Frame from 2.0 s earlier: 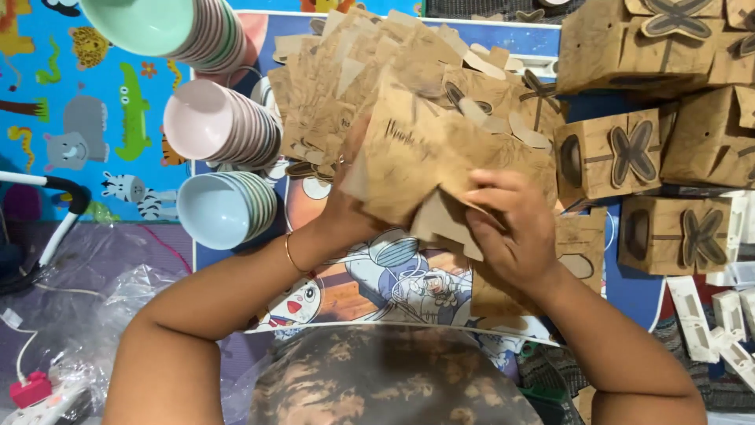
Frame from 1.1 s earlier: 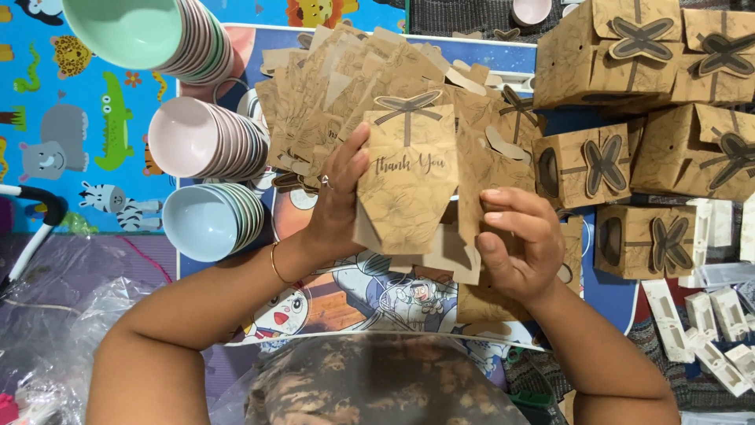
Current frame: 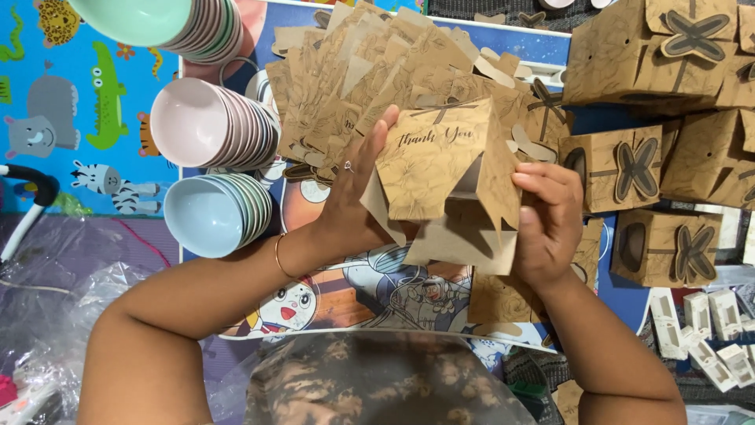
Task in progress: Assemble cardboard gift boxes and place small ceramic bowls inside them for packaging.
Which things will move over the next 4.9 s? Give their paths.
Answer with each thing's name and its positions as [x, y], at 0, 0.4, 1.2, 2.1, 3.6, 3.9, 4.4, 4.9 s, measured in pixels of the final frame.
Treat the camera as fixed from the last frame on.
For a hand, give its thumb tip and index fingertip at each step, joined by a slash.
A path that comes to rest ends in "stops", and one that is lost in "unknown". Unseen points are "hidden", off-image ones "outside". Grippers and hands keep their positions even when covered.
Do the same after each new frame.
brown cardboard Thank You gift box: [442, 179] [444, 196] [465, 176] [465, 184] [458, 187] [459, 186] [461, 180] [461, 174]
left hand: [431, 233]/[384, 124] [423, 238]/[390, 185] [429, 231]/[402, 122] [430, 229]/[410, 126] stops
right hand: [526, 212]/[519, 177] [479, 235]/[518, 177] [479, 208]/[494, 174] [470, 206]/[491, 166] [473, 201]/[485, 167] [471, 204]/[488, 160] [473, 197]/[481, 169] [473, 197]/[487, 165]

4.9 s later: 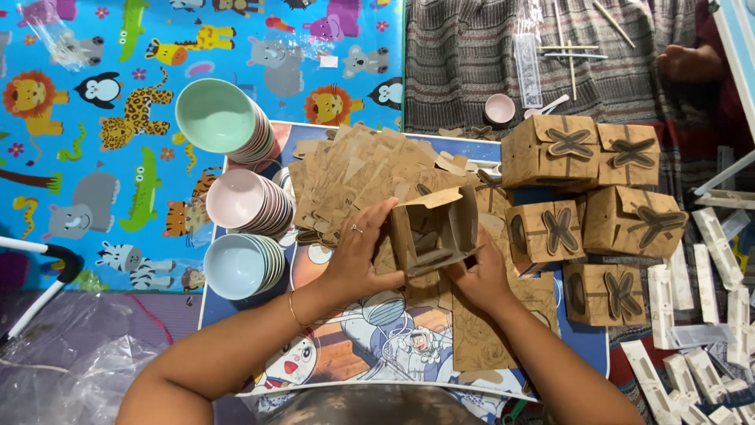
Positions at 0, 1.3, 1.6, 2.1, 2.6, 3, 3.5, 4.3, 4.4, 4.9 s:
brown cardboard Thank You gift box: [434, 233] [426, 230] [434, 243] [423, 252] [420, 251] [413, 250] [420, 248] [419, 247] [418, 244] [419, 237]
left hand: [411, 278]/[395, 200] [405, 281]/[371, 201] [410, 289]/[383, 205] [413, 283]/[388, 216] [412, 293]/[375, 207] [408, 302]/[372, 229] [405, 292]/[384, 232] [411, 297]/[389, 232] [412, 291]/[386, 228] [414, 291]/[389, 227]
right hand: [446, 252]/[455, 228] [449, 278]/[478, 247] [447, 282]/[474, 247] [434, 290]/[442, 263] [428, 272]/[441, 243] [433, 269]/[443, 261] [441, 270]/[448, 253] [440, 266]/[444, 253] stops

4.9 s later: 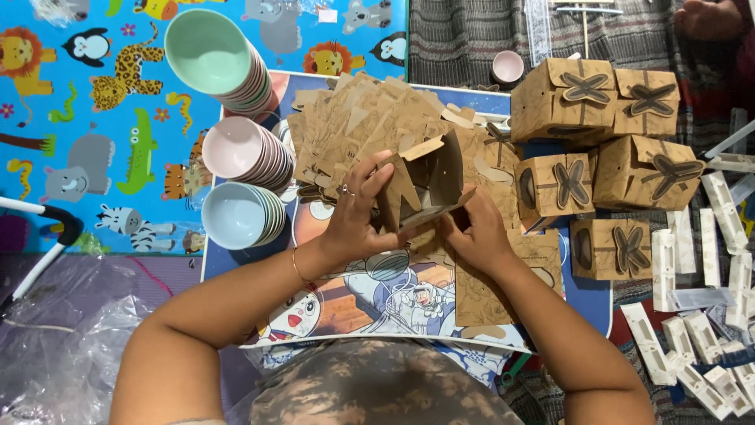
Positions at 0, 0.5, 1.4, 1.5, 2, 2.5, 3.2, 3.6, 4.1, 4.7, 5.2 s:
brown cardboard Thank You gift box: [423, 184] [424, 183] [420, 203] [419, 199] [433, 194] [442, 202] [437, 196] [437, 203] stops
left hand: [418, 237]/[393, 168] [416, 236]/[394, 166] [418, 262]/[421, 206] [421, 256]/[422, 199] [418, 245]/[418, 193] [418, 253]/[420, 210] [413, 242]/[390, 208] [421, 248]/[400, 214] [420, 248]/[400, 214] stops
right hand: [442, 217]/[445, 203] [442, 216]/[445, 200] [440, 250]/[441, 209] [440, 240]/[441, 205] [453, 250]/[466, 201] [481, 225]/[480, 206] [482, 198]/[491, 198] [476, 216]/[479, 228] [467, 218]/[475, 238] [468, 215]/[479, 238] [496, 252]/[491, 237]

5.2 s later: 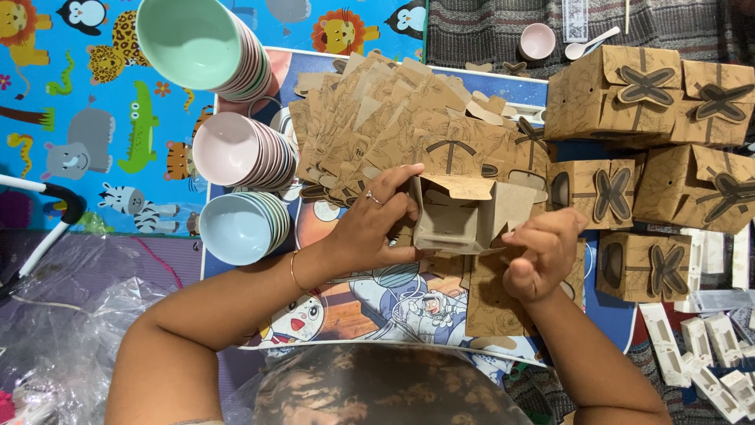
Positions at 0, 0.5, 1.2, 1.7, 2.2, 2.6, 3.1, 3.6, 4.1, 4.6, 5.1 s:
brown cardboard Thank You gift box: [455, 207] [456, 208] [455, 204] [456, 204] [458, 203] [460, 202] [458, 203] [462, 229] [458, 241] [460, 228] [456, 219]
left hand: [429, 249]/[411, 217] [429, 250]/[411, 217] [434, 253]/[411, 219] [435, 252]/[442, 207] [436, 251]/[441, 214] [437, 251]/[441, 197] [435, 251]/[446, 213] [435, 269]/[448, 234] [437, 282]/[451, 241] [435, 270]/[441, 225] [434, 256]/[449, 216]
right hand: [518, 262]/[512, 242] [477, 268]/[488, 246] [481, 229]/[489, 220] [480, 228]/[493, 216] [473, 224]/[503, 194] [481, 238]/[497, 193] [537, 239]/[532, 203] [513, 224]/[490, 201] [471, 221]/[470, 212] [560, 202]/[528, 192] [544, 228]/[536, 183]

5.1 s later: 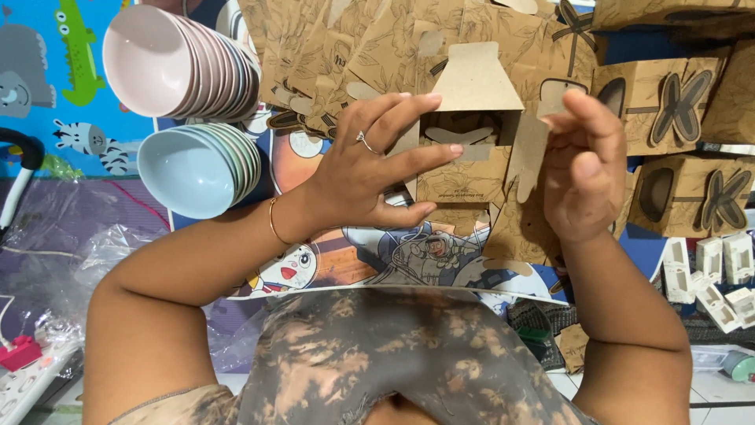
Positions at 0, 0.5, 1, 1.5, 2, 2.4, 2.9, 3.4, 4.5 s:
left hand: [436, 201]/[455, 151] [434, 206]/[440, 152] [435, 207]/[451, 151] [435, 209]/[452, 155] [435, 210]/[453, 155] [436, 210]/[452, 155] [439, 217]/[451, 157] stops
right hand: [579, 162]/[573, 99] [530, 177]/[532, 113] [507, 163]/[537, 126] [505, 159]/[541, 131] [493, 164]/[523, 121] [507, 153]/[511, 116] [500, 147]/[510, 111] [502, 146]/[509, 109] [521, 147]/[527, 99]

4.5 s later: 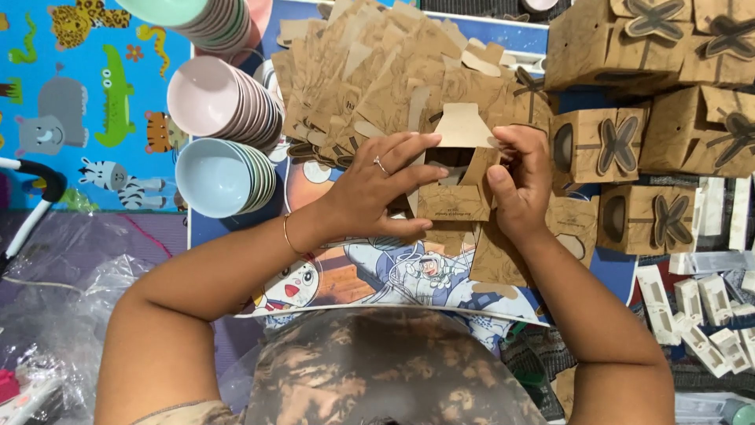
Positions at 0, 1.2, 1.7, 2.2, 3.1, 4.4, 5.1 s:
left hand: [432, 228]/[443, 174] [435, 227]/[424, 148] [430, 224]/[433, 171] [437, 220]/[453, 168] [436, 221]/[451, 168] [430, 222]/[450, 176] [431, 224]/[448, 165]
right hand: [496, 165]/[498, 130] [486, 168]/[489, 142] [482, 167]/[486, 143] [480, 169]/[482, 143] [461, 196]/[470, 186] [491, 202]/[474, 174] [523, 168]/[511, 128]

